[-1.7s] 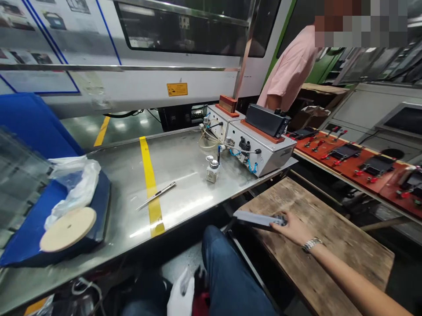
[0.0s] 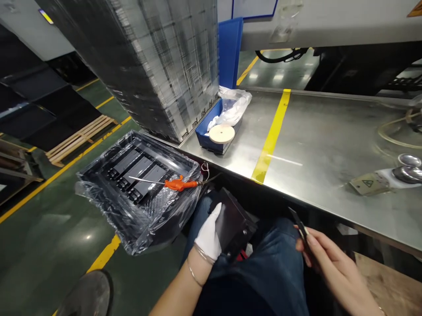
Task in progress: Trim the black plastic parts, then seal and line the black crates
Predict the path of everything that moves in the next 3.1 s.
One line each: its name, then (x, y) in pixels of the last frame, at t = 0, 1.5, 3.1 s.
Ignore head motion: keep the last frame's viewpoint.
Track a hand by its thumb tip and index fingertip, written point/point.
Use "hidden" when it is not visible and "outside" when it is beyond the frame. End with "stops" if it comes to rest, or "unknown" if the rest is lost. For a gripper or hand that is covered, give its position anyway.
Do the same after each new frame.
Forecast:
slim metal trimming knife: (301, 231) (294, 222) (260, 226)
right hand: (306, 237)/(294, 233) (297, 240)/(289, 228) (248, 227)/(251, 232)

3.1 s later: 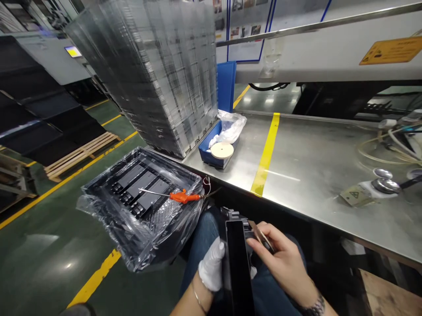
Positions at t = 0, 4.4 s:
slim metal trimming knife: (262, 238) (271, 258)
right hand: (250, 237)/(254, 242) (285, 264)/(264, 252)

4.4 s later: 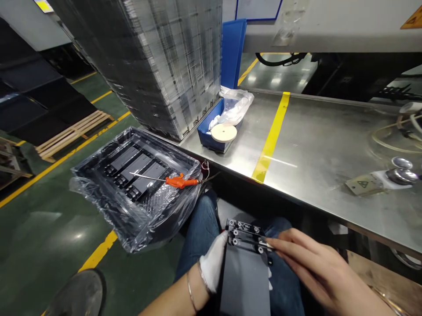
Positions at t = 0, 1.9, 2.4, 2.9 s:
black plastic housing part: (245, 270) hidden (223, 243) (229, 241)
slim metal trimming knife: (269, 246) (241, 221) (250, 221) (255, 225)
right hand: (283, 252)/(263, 240) (258, 234)/(245, 222) (265, 233)/(254, 220) (271, 236)/(258, 224)

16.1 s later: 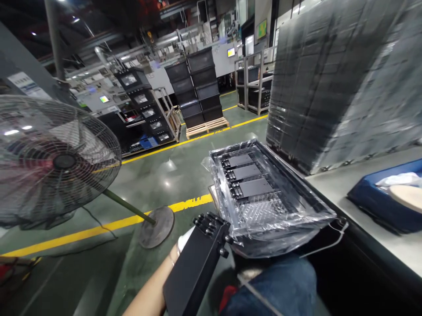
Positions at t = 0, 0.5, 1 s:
black plastic housing part: hidden (186, 235) (233, 297)

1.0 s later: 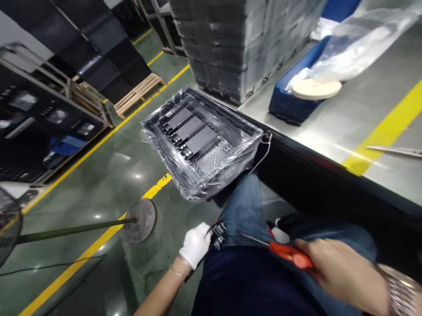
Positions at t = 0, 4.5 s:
orange air blow gun: (289, 254) (297, 134)
right hand: (305, 261)/(298, 261) (377, 257)/(369, 243)

